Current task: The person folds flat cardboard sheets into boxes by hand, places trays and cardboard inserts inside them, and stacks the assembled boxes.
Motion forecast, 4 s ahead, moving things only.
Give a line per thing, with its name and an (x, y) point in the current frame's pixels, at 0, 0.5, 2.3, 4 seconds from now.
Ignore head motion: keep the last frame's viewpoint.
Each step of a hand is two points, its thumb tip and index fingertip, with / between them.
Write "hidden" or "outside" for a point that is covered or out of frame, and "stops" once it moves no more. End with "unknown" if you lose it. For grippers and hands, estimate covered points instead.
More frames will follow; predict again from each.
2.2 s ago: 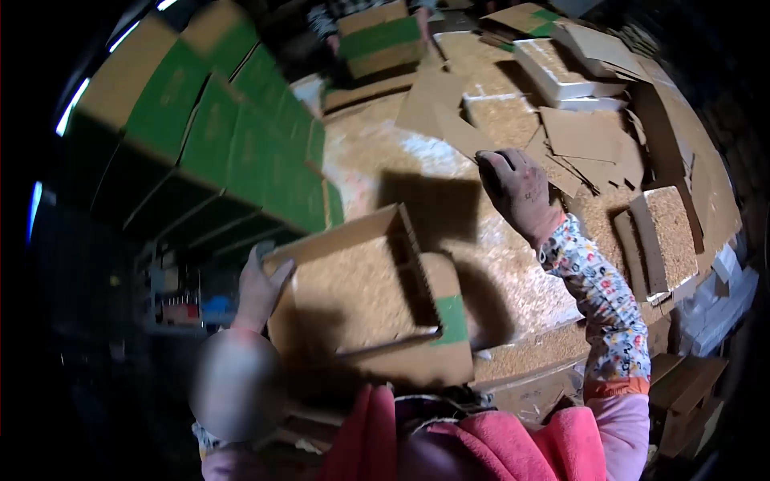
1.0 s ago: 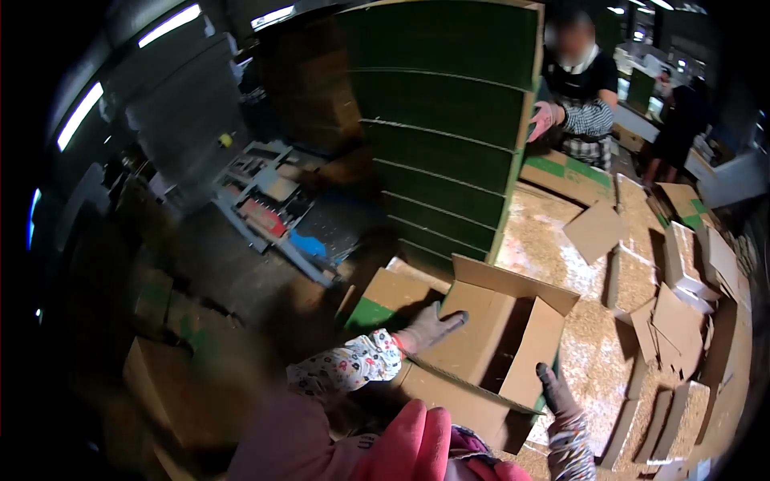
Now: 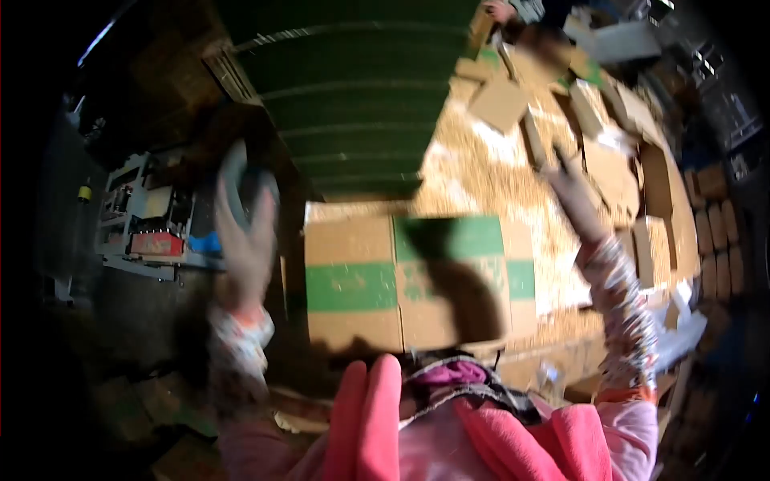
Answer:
green and brown cardboard box: (417, 283) (513, 336) (485, 258) (494, 301)
white foam tray of husks: (652, 250) (652, 250) (652, 250) (495, 226)
left hand: (269, 193)/(236, 158) (398, 386)/(369, 327) (440, 220)/(428, 185) (430, 186)/(429, 181)
right hand: (543, 178)/(555, 151) (619, 284)/(616, 266) (594, 240)/(586, 221) (575, 256)/(562, 233)

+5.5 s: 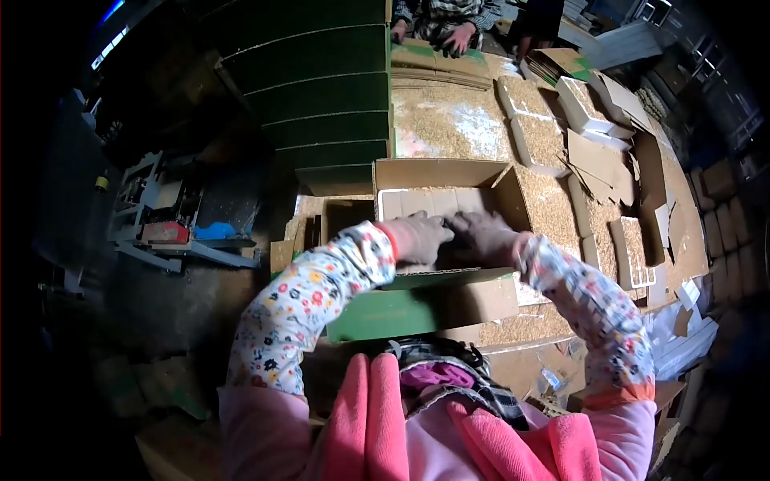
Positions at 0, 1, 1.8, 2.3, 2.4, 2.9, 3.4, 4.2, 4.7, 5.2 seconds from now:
green and brown cardboard box: hidden (327, 221) (354, 259) (414, 259) (458, 265) (570, 274) (658, 256) (627, 259) (607, 245) (584, 243)
stack of flattened boxes: (415, 315) (415, 315) (405, 273) (427, 274) (457, 278) (516, 298) stops
right hand: (459, 256)/(454, 220) outside (480, 239)/(467, 248) (529, 252)/(506, 258) (558, 256)/(534, 261) (606, 280)/(601, 275) (672, 238)/(666, 228) (630, 237)/(636, 193) (639, 233)/(620, 223) (636, 277)/(637, 287)

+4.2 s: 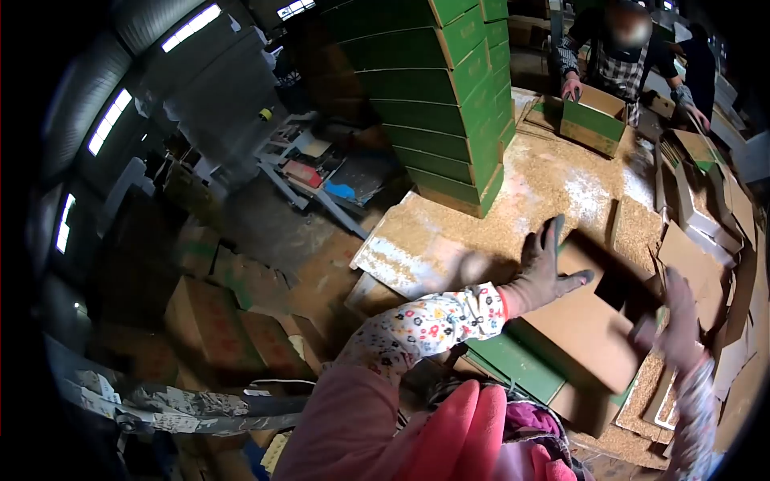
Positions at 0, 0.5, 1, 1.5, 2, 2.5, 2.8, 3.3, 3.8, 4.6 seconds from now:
green and brown cardboard box: (584, 319) (610, 323) (601, 321) (614, 314) (589, 325) (603, 310) (614, 311) (609, 309) (593, 304) (422, 217)
green and brown cardboard box: hidden hidden (546, 377) (546, 377) (546, 377) (546, 377) (546, 377) (546, 377) (546, 377) (563, 353)
white foam tray of husks: (664, 399) (664, 399) (680, 383) (684, 329) (597, 295) (595, 312) (595, 312) hidden hidden hidden
cardboard insert sheet: hidden hidden hidden hidden (705, 363) (694, 357) (683, 257) (602, 298) (594, 308) (490, 247)
left hand: (585, 278)/(552, 217) (501, 320)/(515, 297) (558, 258)/(567, 239) (569, 245)/(575, 239) (572, 236)/(578, 232) (579, 252)/(576, 234) (596, 226)/(585, 214) (575, 319)/(591, 300) (558, 295)/(540, 282) (430, 287)/(422, 276)
right hand: (642, 325)/(669, 275) (667, 335)/(657, 320) (668, 413)/(665, 427) (693, 379)/(686, 363) (645, 314)/(652, 303) (679, 358)/(693, 361) (683, 312)/(684, 303) (621, 334)/(625, 303) (634, 325)/(622, 324) (449, 215)/(448, 220)

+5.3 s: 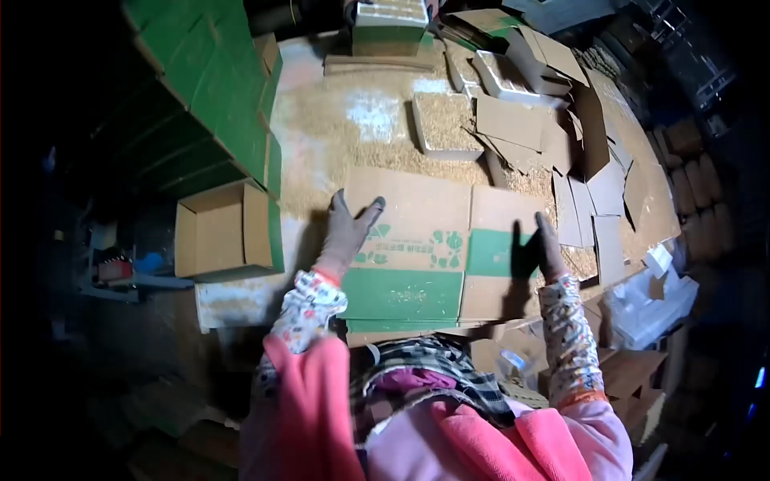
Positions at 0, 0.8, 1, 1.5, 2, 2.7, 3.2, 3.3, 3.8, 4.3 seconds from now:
green and brown cardboard box: (439, 250) (460, 221) (467, 242) (469, 235) (425, 238) (427, 233) (459, 279) (432, 268) (440, 231) (455, 230)
white foam tray of husks: (538, 203) (538, 203) (538, 203) (536, 228) (534, 250) (566, 216) (448, 198) (432, 223) (448, 234) hidden
cardboard insert sheet: hidden hidden hidden (566, 209) (566, 209) (566, 209) (566, 209) (566, 209) (580, 185) (442, 224)
left hand: (375, 201)/(349, 190) (459, 257)/(426, 201) (425, 229)/(370, 194) (376, 289)/(379, 250) (383, 198)/(380, 172) (357, 185)/(352, 169) (374, 168)/(390, 163) (372, 185)/(377, 174) (403, 191)/(381, 168) (431, 287)/(438, 238)
right hand: (538, 224)/(540, 211) (519, 192)/(512, 175) (534, 226)/(528, 175) (554, 199)/(526, 192) (560, 279)/(555, 282) (601, 249)/(583, 237) (534, 188)/(514, 189) (517, 208)/(511, 192) (572, 200)/(573, 194) (487, 279)/(466, 242)

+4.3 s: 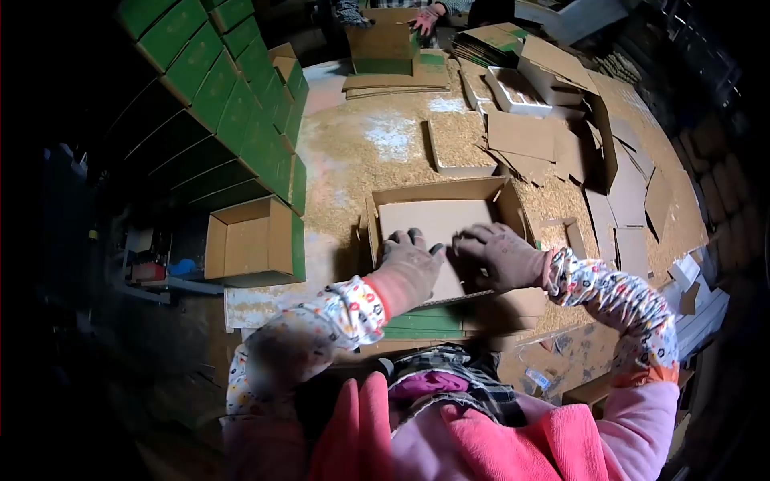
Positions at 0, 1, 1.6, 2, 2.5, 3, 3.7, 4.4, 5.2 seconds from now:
green and brown cardboard box: (448, 240) (429, 248) (230, 238) stops
green and brown cardboard box: (457, 319) (457, 319) (453, 288) (450, 269) (456, 193) (469, 224) (446, 249) (428, 230) (431, 229)
white foam tray of husks: hidden hidden hidden hidden hidden hidden hidden (572, 204) (551, 223)
cardboard insert sheet: (433, 234) (419, 251) (211, 243) (222, 238) stops
left hand: (423, 294)/(433, 248) (389, 245)/(373, 234) (232, 301)/(231, 298) (361, 234)/(337, 223) (361, 166)/(343, 163) (408, 240)/(386, 225) (396, 241)/(373, 234) (388, 204)/(370, 171) (376, 201)/(364, 179)
right hand: (480, 288)/(460, 253) (488, 238)/(475, 241) (260, 236)/(264, 226) (526, 222)/(536, 222) (575, 175)/(574, 158) (542, 176)/(530, 165) (507, 262)/(496, 225) (531, 224)/(513, 208) (590, 261)/(581, 250)

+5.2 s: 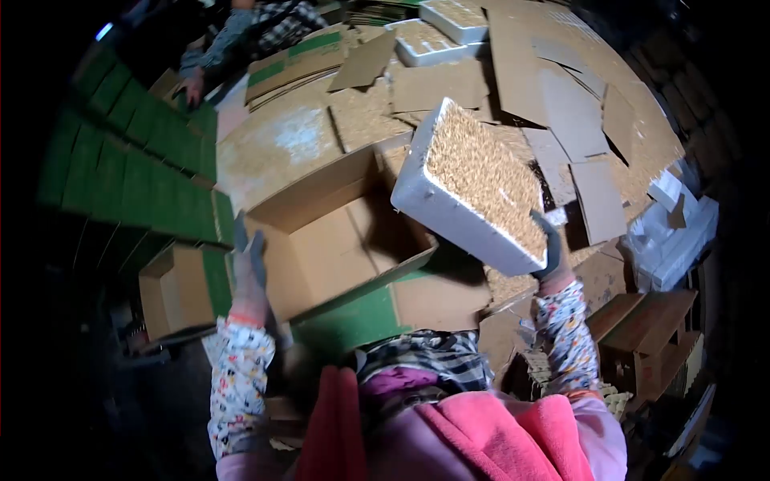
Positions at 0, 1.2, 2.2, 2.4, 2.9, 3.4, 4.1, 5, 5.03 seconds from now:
green and brown cardboard box: (337, 234) (338, 247) (334, 241) (334, 241) (339, 251) (181, 276) (152, 297) stops
green and brown cardboard box: (391, 307) (391, 307) (391, 307) (391, 307) (391, 307) (387, 288) (382, 261) (369, 232) (372, 223)
white foam tray of husks: (475, 186) (368, 232) hidden hidden hidden hidden hidden hidden hidden
cardboard insert sheet: hidden hidden (291, 252) (311, 238) (317, 255) (154, 308) (138, 305) stops
left hand: (260, 234)/(247, 212) (270, 235)/(251, 218) (327, 319)/(316, 267) (325, 303)/(329, 253) (306, 267)/(297, 257) (154, 344)/(157, 333) (271, 289)/(253, 281) (259, 264)/(238, 239) (277, 282)/(258, 255)
right hand: (534, 223)/(521, 211) (439, 190)/(437, 152) (375, 304)/(333, 287) (351, 285)/(345, 256) (375, 228)/(382, 201) (217, 269)/(228, 281) (448, 200)/(477, 184) (402, 211)/(407, 164) (392, 199)/(407, 152)

